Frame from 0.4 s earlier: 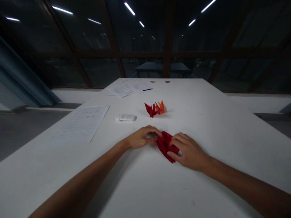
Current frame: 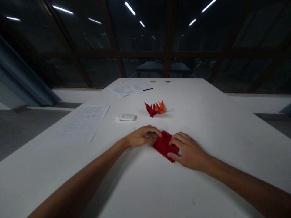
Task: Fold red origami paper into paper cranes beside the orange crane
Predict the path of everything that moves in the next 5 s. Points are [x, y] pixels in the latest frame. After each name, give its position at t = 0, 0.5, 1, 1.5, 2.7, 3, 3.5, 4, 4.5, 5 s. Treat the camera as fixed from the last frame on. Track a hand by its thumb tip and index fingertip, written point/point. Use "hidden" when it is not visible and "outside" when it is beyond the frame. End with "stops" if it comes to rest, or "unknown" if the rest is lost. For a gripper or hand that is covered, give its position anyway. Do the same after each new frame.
left hand: [157, 141]/[163, 137] [156, 145]/[163, 141] [160, 142]/[164, 140] [160, 141]/[162, 140] [161, 142]/[165, 129] [161, 142]/[167, 131] [162, 141]/[167, 131] [163, 142]/[168, 130] [163, 141]/[166, 137] [163, 141]/[166, 132]
right hand: [169, 155]/[170, 148] [169, 159]/[168, 147] [168, 158]/[167, 146] [170, 155]/[168, 146] [168, 157]/[164, 147] [169, 151]/[165, 142] [171, 146]/[169, 135] [172, 147]/[171, 140] [169, 151]/[165, 146] [166, 157]/[162, 148]

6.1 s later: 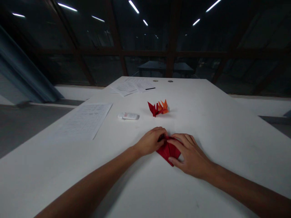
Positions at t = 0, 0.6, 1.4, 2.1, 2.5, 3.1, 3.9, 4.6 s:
left hand: [164, 140]/[168, 139] [164, 140]/[168, 134] [164, 146]/[165, 146] [160, 138]/[162, 136] [164, 139]/[166, 137] [161, 135]/[167, 137] [163, 144]/[166, 126] [165, 145]/[164, 143]
right hand: [172, 157]/[167, 141] [171, 158]/[166, 145] [172, 156]/[167, 143] [172, 156]/[167, 145] [173, 154]/[169, 138] [174, 150]/[171, 146] [176, 145]/[172, 138] [170, 156]/[168, 145]

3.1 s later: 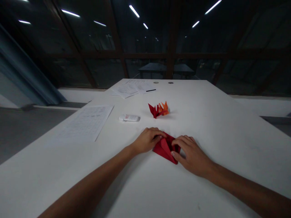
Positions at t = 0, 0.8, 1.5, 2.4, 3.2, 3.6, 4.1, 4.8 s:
left hand: [162, 136]/[168, 137] [163, 145]/[166, 126] [166, 145]/[165, 144] [165, 143]/[170, 131] [164, 143]/[168, 129] [165, 143]/[167, 127] [165, 142]/[168, 128] [164, 142]/[169, 134]
right hand: [175, 151]/[172, 147] [177, 146]/[172, 139] [171, 156]/[169, 146] [172, 156]/[167, 148] [172, 157]/[165, 145] [172, 157]/[166, 144] [171, 157]/[165, 146] [174, 152]/[170, 140]

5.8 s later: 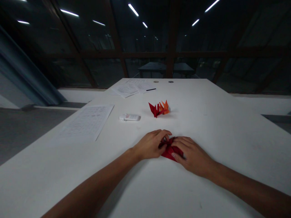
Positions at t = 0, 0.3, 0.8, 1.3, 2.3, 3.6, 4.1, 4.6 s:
red origami paper: [172, 151] [171, 151] [170, 150] [172, 148] [172, 145] [179, 149] [173, 147] [170, 150]
left hand: [165, 146]/[172, 137] [166, 144]/[171, 139] [164, 145]/[170, 144] [164, 147]/[169, 142] [161, 141]/[169, 135] [177, 155]/[176, 138] [163, 140]/[164, 127] [162, 135]/[164, 131]
right hand: [174, 154]/[170, 148] [173, 154]/[169, 146] [173, 155]/[169, 148] [181, 145]/[177, 134] [183, 142]/[178, 134] [184, 137]/[181, 136] [180, 144]/[176, 136] [179, 149]/[172, 143]

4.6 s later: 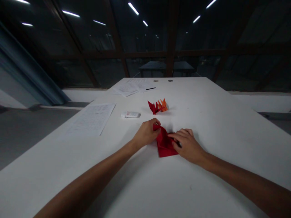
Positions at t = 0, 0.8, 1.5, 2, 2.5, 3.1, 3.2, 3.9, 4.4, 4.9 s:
red origami paper: [166, 143] [165, 144] [166, 145] [166, 144] [164, 145] [166, 144] [166, 145] [171, 131] [166, 141] [166, 145]
left hand: [159, 129]/[160, 126] [161, 130]/[162, 129] [159, 141]/[161, 140] [159, 143]/[158, 142] [157, 142]/[159, 138] [158, 146]/[165, 131] [158, 147]/[166, 126] [162, 133]/[166, 120] [155, 136]/[162, 136] [160, 145]/[165, 136]
right hand: [174, 142]/[168, 137] [171, 144]/[168, 143] [170, 147]/[172, 146] [169, 147]/[169, 146] [170, 146]/[165, 145] [173, 138]/[173, 139] [173, 138]/[172, 136] [177, 134]/[177, 124] [175, 145]/[167, 147] [172, 145]/[169, 143]

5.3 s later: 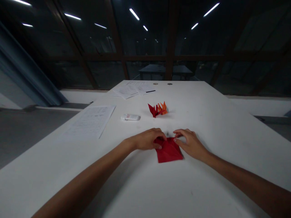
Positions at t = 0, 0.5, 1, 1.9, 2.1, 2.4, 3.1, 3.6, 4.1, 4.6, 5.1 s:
red origami paper: [169, 150] [168, 150] [168, 152] [169, 149] [167, 149] [170, 144] [164, 145] stops
left hand: [161, 148]/[168, 142] [160, 149]/[169, 139] [166, 161]/[165, 144] [164, 157]/[161, 147] [161, 151]/[160, 146] [162, 142]/[165, 133] [158, 132]/[161, 126] [157, 131]/[159, 129] [157, 147]/[160, 141] [157, 138]/[156, 137] [162, 138]/[161, 134]
right hand: [175, 139]/[173, 134] [178, 138]/[173, 136] [176, 144]/[170, 141] [180, 143]/[171, 139] [175, 144]/[170, 140] [175, 140]/[173, 136] [168, 152]/[166, 147] [166, 159]/[163, 155] [170, 153]/[165, 153] [172, 155]/[171, 161] [173, 156]/[168, 155]

